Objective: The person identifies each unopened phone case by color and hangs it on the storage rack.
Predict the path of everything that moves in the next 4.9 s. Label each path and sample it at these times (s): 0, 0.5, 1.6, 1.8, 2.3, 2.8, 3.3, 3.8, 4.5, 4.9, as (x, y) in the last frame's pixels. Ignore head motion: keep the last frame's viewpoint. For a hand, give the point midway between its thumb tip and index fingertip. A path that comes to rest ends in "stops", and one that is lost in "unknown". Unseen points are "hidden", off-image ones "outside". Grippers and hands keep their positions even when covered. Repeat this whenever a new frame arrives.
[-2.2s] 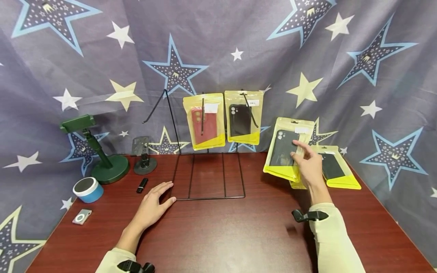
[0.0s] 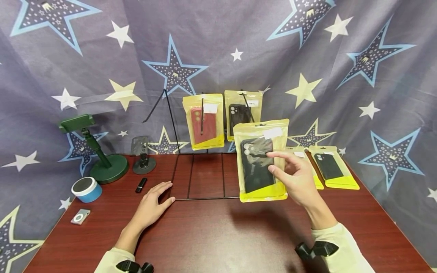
black phone case in yellow pouch: (262, 161) (258, 159) (245, 132) (243, 129) (243, 124) (244, 123) (243, 118) stops
pink phone case in yellow pouch: (302, 165) (302, 165) (302, 165) (302, 165) (302, 165) (302, 165) (302, 165) (302, 165) (302, 165) (293, 166)
right hand: (263, 162) (259, 159) (245, 131) (243, 127) (242, 122) (246, 126) (264, 136) (291, 149) (302, 159) (298, 161)

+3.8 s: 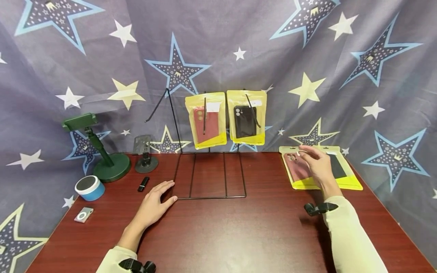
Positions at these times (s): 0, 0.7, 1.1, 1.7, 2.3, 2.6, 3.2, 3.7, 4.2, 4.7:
pink phone case in yellow pouch: (300, 168) (300, 168) (297, 168) (295, 170) (298, 170) (298, 168) (297, 163) (301, 151) (298, 145) (296, 148)
right hand: (294, 149) (305, 158) (300, 161) (294, 165) (298, 164) (299, 161) (296, 158) (302, 147) (302, 142) (301, 146)

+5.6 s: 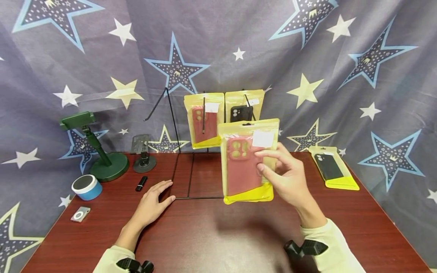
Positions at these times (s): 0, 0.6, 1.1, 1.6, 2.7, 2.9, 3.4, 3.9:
pink phone case in yellow pouch: (248, 162) (214, 169) (208, 167) (208, 155) (207, 129) (207, 126) (208, 125) (206, 122)
right hand: (252, 161) (218, 168) (211, 164) (210, 151) (208, 126) (209, 124) (215, 128) (239, 138)

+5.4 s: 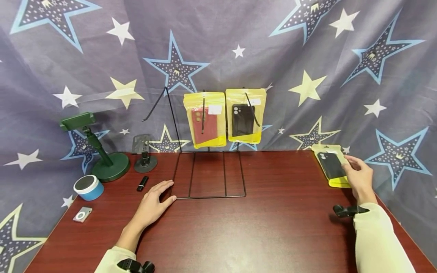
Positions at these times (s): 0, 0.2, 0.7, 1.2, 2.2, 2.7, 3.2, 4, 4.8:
black phone case in yellow pouch: (334, 165) (333, 165) (331, 166) (329, 167) (324, 159) (326, 153) (316, 150) (295, 155) (260, 163)
right hand: (337, 159) (338, 161) (333, 161) (330, 165) (325, 156) (326, 151) (314, 148) (292, 157) (261, 164)

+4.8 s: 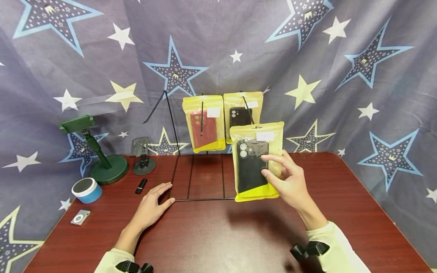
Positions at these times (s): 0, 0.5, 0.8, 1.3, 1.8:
black phone case in yellow pouch: (257, 162) (252, 155) (250, 145) (245, 134) hidden
right hand: (258, 165) (252, 157) (249, 146) (245, 134) unknown

